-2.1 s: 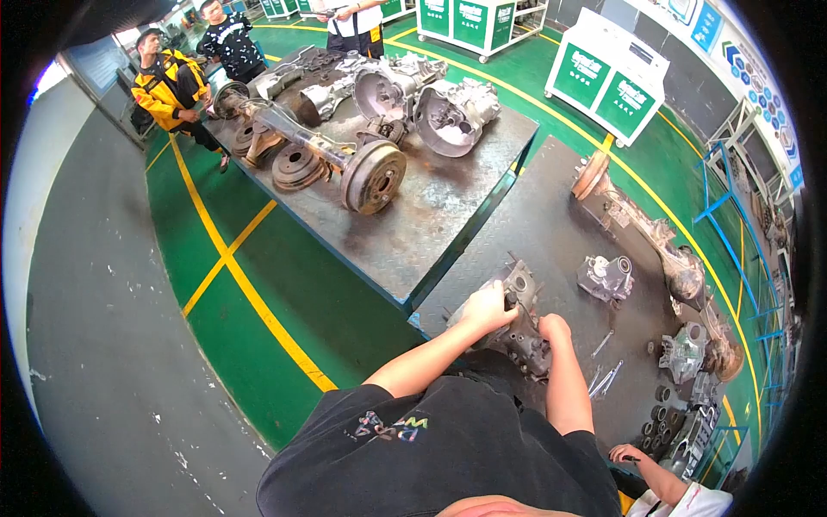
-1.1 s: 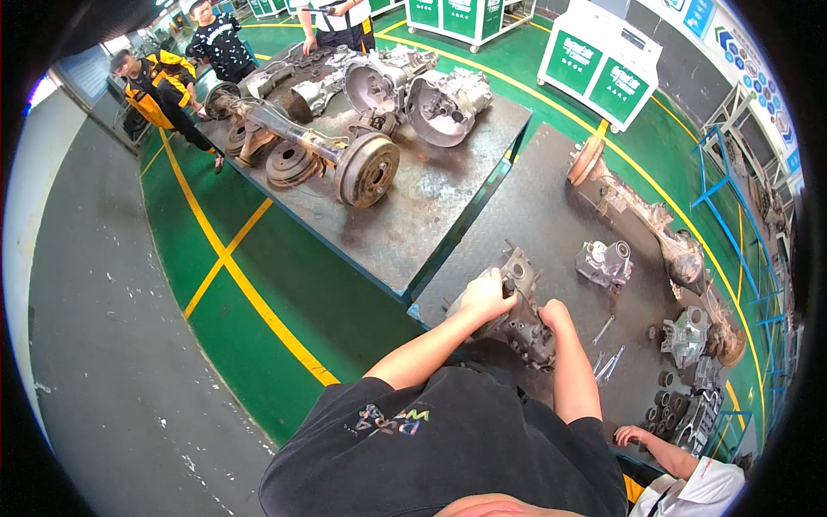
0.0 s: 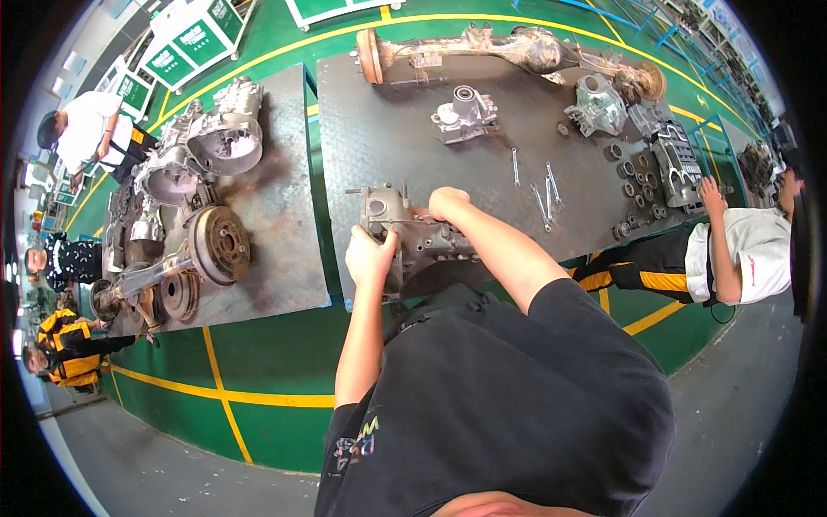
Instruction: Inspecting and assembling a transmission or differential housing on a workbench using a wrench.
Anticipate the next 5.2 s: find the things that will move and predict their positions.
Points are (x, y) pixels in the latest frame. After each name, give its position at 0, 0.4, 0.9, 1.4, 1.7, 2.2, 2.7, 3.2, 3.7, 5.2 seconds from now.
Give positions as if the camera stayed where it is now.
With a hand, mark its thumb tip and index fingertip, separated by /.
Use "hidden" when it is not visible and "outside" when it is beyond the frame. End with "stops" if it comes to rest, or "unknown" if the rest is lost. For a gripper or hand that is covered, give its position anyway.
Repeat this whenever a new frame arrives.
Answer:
left hand: (391, 230)/(364, 235) (391, 230)/(362, 236) (393, 230)/(365, 236) (393, 230)/(366, 236) (393, 229)/(366, 236) (393, 230)/(366, 235) (393, 232)/(365, 236) (383, 245)/(351, 241) (361, 266)/(331, 260) (361, 270)/(328, 276)
right hand: (438, 218)/(443, 218) (423, 215)/(440, 211) (431, 207)/(444, 210) (433, 214)/(443, 210) (439, 215)/(444, 212) (441, 214)/(444, 212) (430, 210)/(444, 210) (430, 216)/(444, 226) (478, 243)/(481, 223) (480, 231)/(484, 216)

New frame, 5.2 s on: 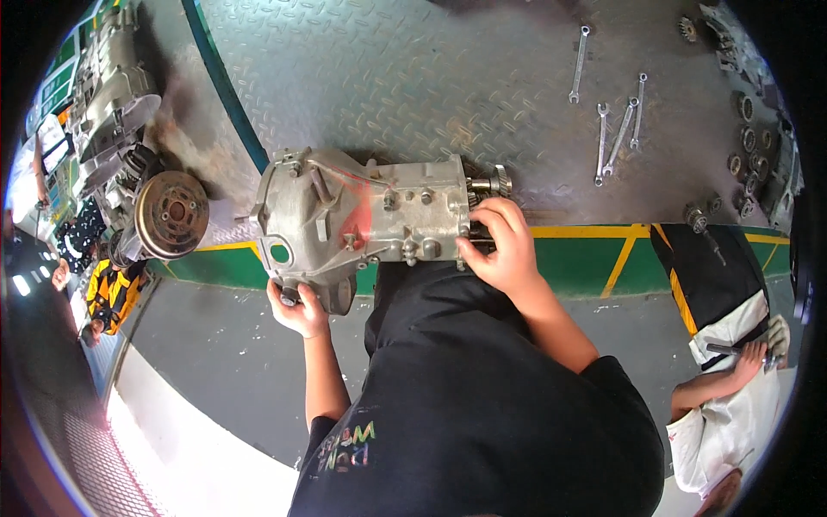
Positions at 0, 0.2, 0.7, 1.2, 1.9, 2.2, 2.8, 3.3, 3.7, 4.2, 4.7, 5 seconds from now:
left hand: (300, 281)/(272, 275) (304, 260)/(274, 256) (316, 243)/(289, 240) (322, 249)/(295, 243) (323, 247)/(295, 240) (320, 248)/(294, 240) (322, 248)/(293, 241) (323, 245)/(296, 239) (323, 248)/(295, 241) (323, 249)/(296, 239) (324, 248)/(294, 237) (323, 250)/(298, 243)
right hand: (462, 237)/(476, 210) (470, 233)/(485, 227) (411, 186)/(422, 167) (404, 149)/(429, 141) (414, 156)/(423, 145) (416, 151)/(426, 142) (413, 156)/(422, 144) (405, 150)/(425, 140) (401, 159)/(425, 146) (414, 159)/(421, 149) (400, 152)/(429, 141) (404, 150)/(430, 140)

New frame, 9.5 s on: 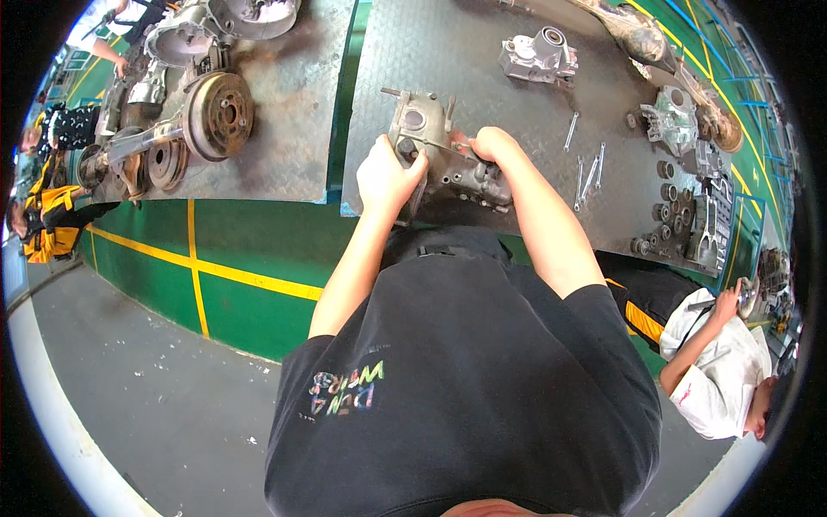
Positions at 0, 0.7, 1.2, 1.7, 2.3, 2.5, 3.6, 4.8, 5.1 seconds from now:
gray metal transmission housing: (438, 162) (435, 159) (447, 156) (446, 156) (447, 154) (454, 156) (452, 156) (443, 161) (442, 161)
right hand: (475, 146)/(482, 150) (474, 145)/(477, 146) (473, 145)/(483, 147) (473, 145)/(487, 142) (469, 140)/(487, 142) (470, 141)/(489, 142) (474, 139)/(490, 140) (466, 149)/(460, 142) (458, 148)/(459, 142)

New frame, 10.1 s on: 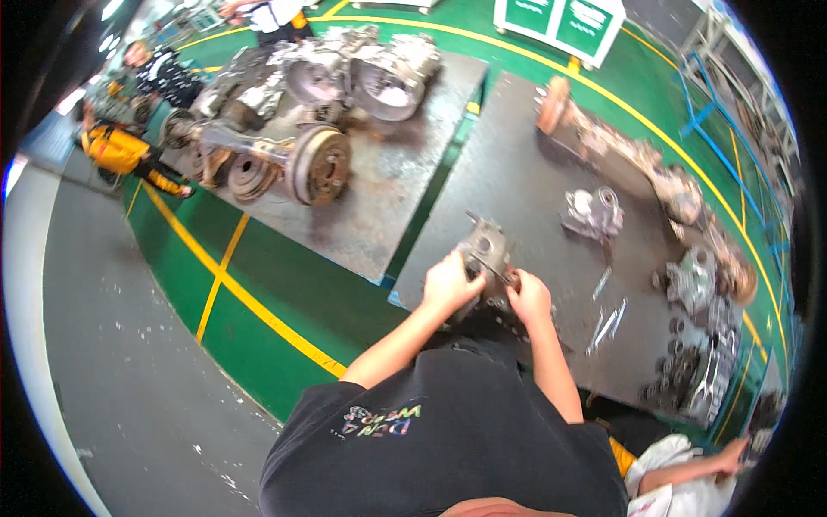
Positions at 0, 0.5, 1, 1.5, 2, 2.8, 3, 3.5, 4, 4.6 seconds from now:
right hand: (508, 285)/(512, 276) (510, 281)/(515, 277) (512, 282)/(516, 275) (514, 272)/(513, 267) (509, 270)/(516, 271) (508, 272)/(507, 274) (510, 260)/(511, 262) (502, 229)/(502, 227) (494, 221)/(505, 223) (498, 221)/(507, 222)

